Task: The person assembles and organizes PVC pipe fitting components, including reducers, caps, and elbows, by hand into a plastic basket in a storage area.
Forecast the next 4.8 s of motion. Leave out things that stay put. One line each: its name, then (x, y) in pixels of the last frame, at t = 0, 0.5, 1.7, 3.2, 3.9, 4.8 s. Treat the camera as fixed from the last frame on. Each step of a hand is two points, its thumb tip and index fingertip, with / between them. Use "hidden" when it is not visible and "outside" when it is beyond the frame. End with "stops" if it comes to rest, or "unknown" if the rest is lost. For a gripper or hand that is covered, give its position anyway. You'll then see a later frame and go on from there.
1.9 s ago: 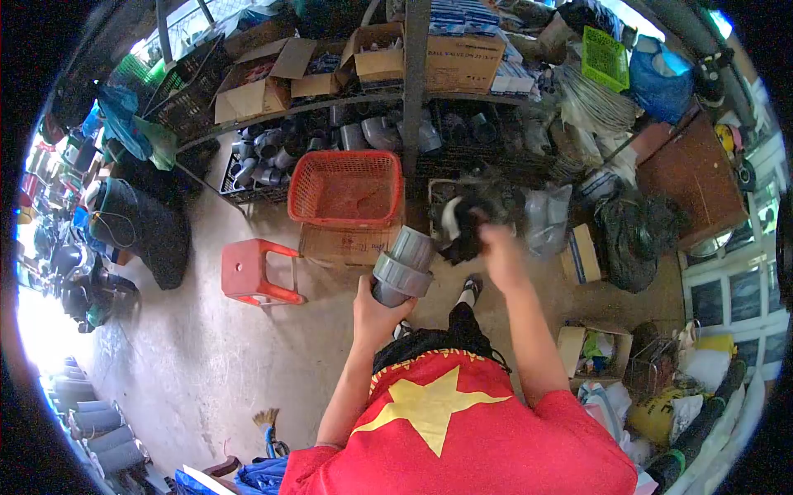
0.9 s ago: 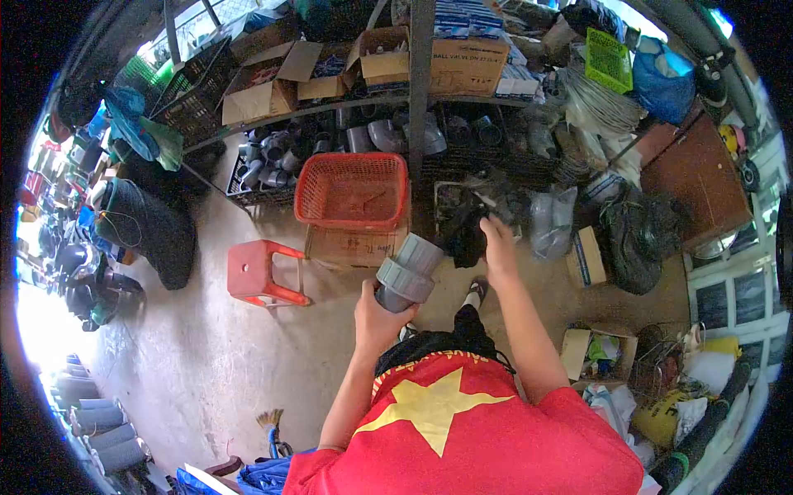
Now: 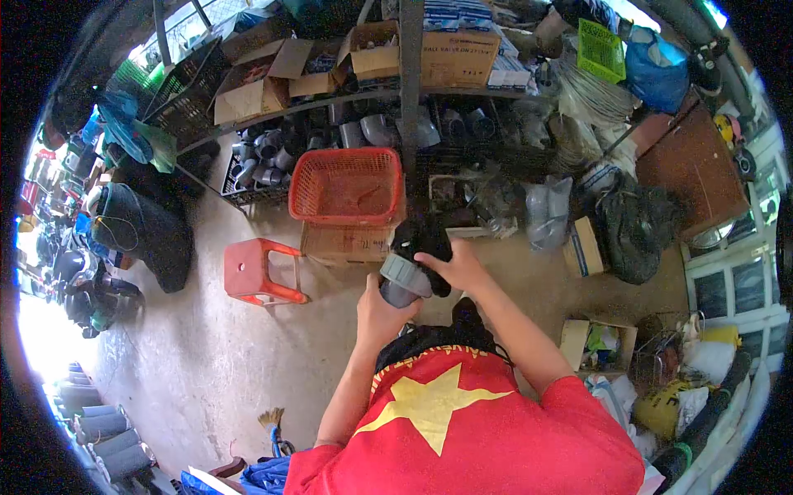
gray PVC union fitting: (405, 276) (408, 275) (412, 263) (391, 258) (393, 265) (407, 264)
black cleaning rag: (425, 245) (472, 237) (466, 241) (435, 263) (430, 251) (459, 235)
left hand: (417, 301)/(384, 282) (415, 307)/(381, 287) (397, 296)/(369, 257) (369, 269)/(365, 265) (404, 280)/(380, 267) (394, 279)/(375, 269)
right hand: (422, 249)/(427, 246) (483, 212)/(482, 216) (464, 243)/(458, 244) (466, 280)/(468, 274) (429, 235)/(443, 217) (472, 227)/(486, 204)

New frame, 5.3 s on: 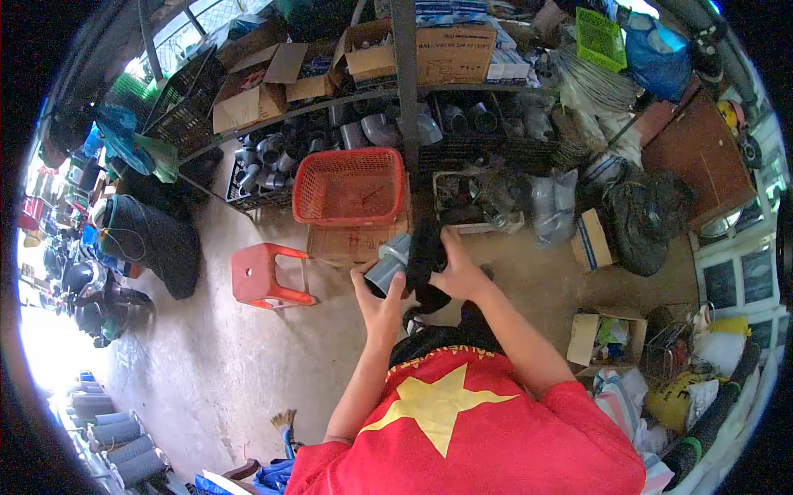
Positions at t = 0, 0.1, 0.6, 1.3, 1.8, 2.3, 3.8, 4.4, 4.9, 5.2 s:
gray PVC union fitting: (394, 260) (392, 258) (395, 254) (420, 196) (461, 148) (485, 151) (493, 151) (497, 152) stops
black cleaning rag: (426, 257) (423, 255) (428, 245) (447, 191) (478, 142) (497, 140) (515, 142) (512, 142) (518, 137) (521, 142)
left hand: (397, 272)/(374, 264) (397, 269)/(373, 260) (389, 269)/(366, 259) (427, 208)/(404, 203) (450, 157)/(437, 160) (469, 154)/(473, 156) (471, 156)/(473, 160) (480, 154)/(486, 155) (482, 152)/(487, 153) (483, 152)/(492, 152)
right hand: (424, 270)/(434, 226) (419, 265)/(428, 225) (424, 249)/(432, 221) (447, 204)/(450, 179) (486, 152)/(482, 135) (498, 157)/(499, 130) (521, 139)/(525, 134) (509, 152)/(508, 132) (517, 147)/(518, 125) (520, 152)/(514, 131)

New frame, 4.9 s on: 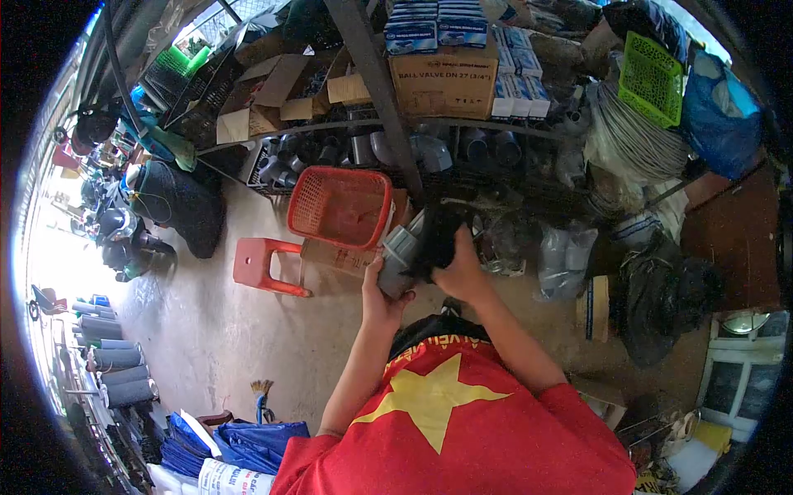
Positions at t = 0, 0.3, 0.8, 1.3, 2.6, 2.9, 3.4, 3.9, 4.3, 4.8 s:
gray PVC union fitting: (401, 254) (407, 257) (411, 261) (418, 269) (396, 301) (395, 295) (398, 288) (405, 269) (409, 262) (412, 248)
black cleaning rag: (440, 236) (446, 242) (455, 251) (473, 253) (513, 257) (506, 257) (519, 271) (452, 282) (455, 269) (464, 272)
left hand: (374, 258)/(393, 253) (373, 259)/(395, 255) (384, 266)/(416, 263) (389, 270)/(432, 266) (355, 281)/(385, 266) (345, 280)/(382, 258) (347, 275)/(376, 257) (361, 266)/(373, 257) (385, 280)/(360, 239) (394, 272)/(369, 228)
right hand: (436, 249)/(444, 221) (437, 257)/(443, 224) (451, 266)/(455, 230) (441, 291)/(471, 226) (507, 267)/(517, 237) (518, 289)/(507, 262) (528, 278)/(524, 241) (438, 297)/(439, 276) (446, 270)/(444, 261) (456, 275)/(449, 253)

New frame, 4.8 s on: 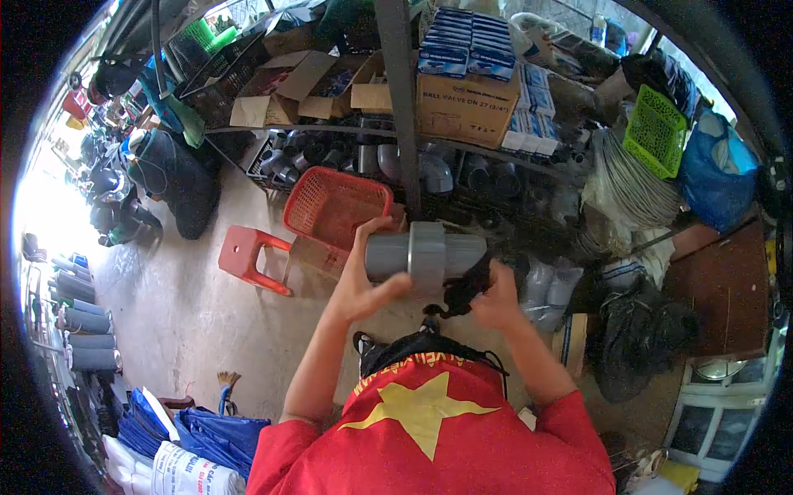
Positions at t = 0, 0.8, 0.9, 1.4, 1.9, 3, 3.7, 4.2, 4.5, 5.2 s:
gray PVC union fitting: (425, 256) (456, 262) (459, 261) (460, 234) (452, 230) (439, 282) (424, 281) (427, 272) (421, 272) (421, 276)
black cleaning rag: (467, 286) (486, 309) (487, 309) (471, 296) (460, 284) (465, 326) (457, 328) (467, 308) (463, 309) (467, 323)
left hand: (410, 274)/(390, 230) (275, 253)/(336, 205) (281, 255)/(343, 209) (391, 277)/(414, 252) (449, 303)/(447, 300) (426, 303)/(396, 243) (386, 246)/(390, 241) (400, 262)/(396, 241) (393, 253)/(387, 240) (388, 269)/(380, 243)
right hand: (459, 288)/(456, 266) (500, 266)/(479, 258) (510, 270)/(485, 259) (494, 270)/(479, 257) (465, 278)/(477, 264) (447, 319)/(459, 292) (431, 322)/(440, 302) (445, 295)/(451, 280) (444, 297)/(444, 282) (463, 280)/(453, 281)

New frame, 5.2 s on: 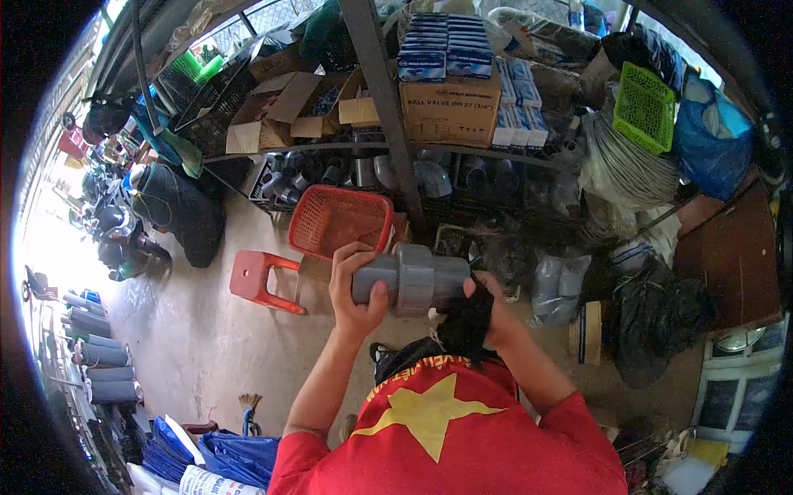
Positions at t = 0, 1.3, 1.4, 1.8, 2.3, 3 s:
gray PVC union fitting: (414, 280) (419, 285) (418, 292) (413, 280) (411, 287) (370, 285)
black cleaning rag: (466, 322) (482, 327) (476, 329) (475, 323) (469, 327) (497, 287)
left hand: (380, 276)/(370, 251) (376, 273)/(376, 252) (388, 278)/(381, 264) (369, 272)/(369, 248) (365, 261)/(374, 254) (327, 280)/(345, 265)
right hand: (457, 279)/(449, 282) (466, 311)/(459, 289) (459, 324)/(458, 298) (457, 316)/(455, 288) (447, 330)/(452, 294) (501, 285)/(495, 253)

